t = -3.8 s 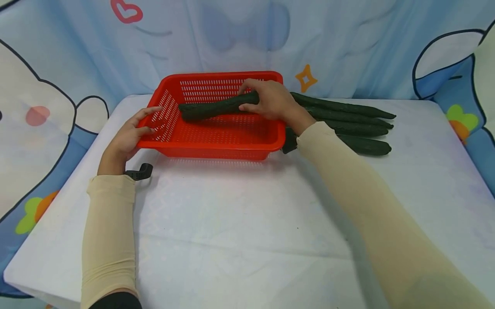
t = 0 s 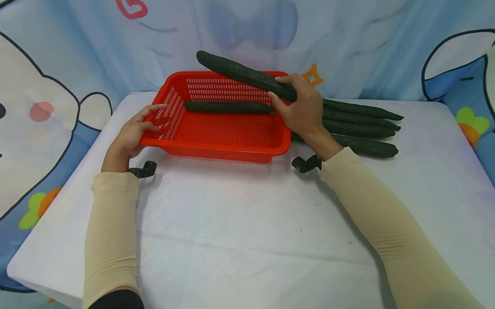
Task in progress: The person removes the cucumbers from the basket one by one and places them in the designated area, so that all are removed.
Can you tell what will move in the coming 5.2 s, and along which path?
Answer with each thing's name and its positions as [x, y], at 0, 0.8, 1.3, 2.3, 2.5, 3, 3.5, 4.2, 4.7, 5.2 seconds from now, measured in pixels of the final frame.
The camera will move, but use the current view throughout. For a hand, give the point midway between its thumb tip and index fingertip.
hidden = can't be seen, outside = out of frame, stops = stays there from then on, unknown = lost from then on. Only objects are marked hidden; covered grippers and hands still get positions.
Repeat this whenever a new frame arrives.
dark green cucumber: [247, 76] [258, 87] [259, 90] [268, 102] [270, 104] [283, 112] [308, 113] [353, 104] [374, 106] [372, 121]
right hand: [287, 88] [296, 98] [298, 101] [309, 111] [312, 114] [324, 120] [349, 119] [399, 106] [422, 104] [415, 117]

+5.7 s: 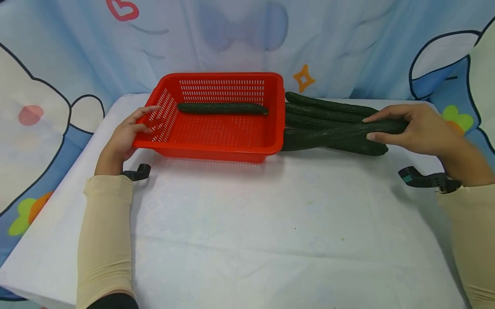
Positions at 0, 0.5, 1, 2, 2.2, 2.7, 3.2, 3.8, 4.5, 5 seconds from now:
dark green cucumber: [343, 136] [336, 144] [333, 153] [332, 148] stops
right hand: [378, 131] [374, 147] [372, 157] [369, 151] [369, 151] [367, 151] [368, 151] [368, 150] [362, 142] [349, 136]

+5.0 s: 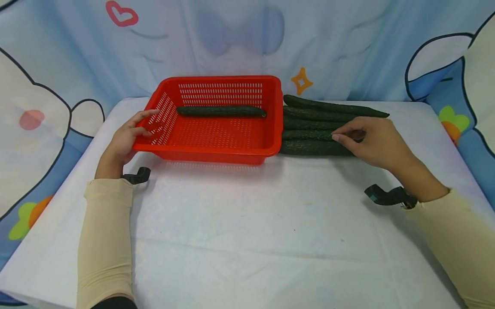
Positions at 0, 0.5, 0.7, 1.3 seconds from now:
right hand: [346, 138] [330, 137] [323, 130] unknown

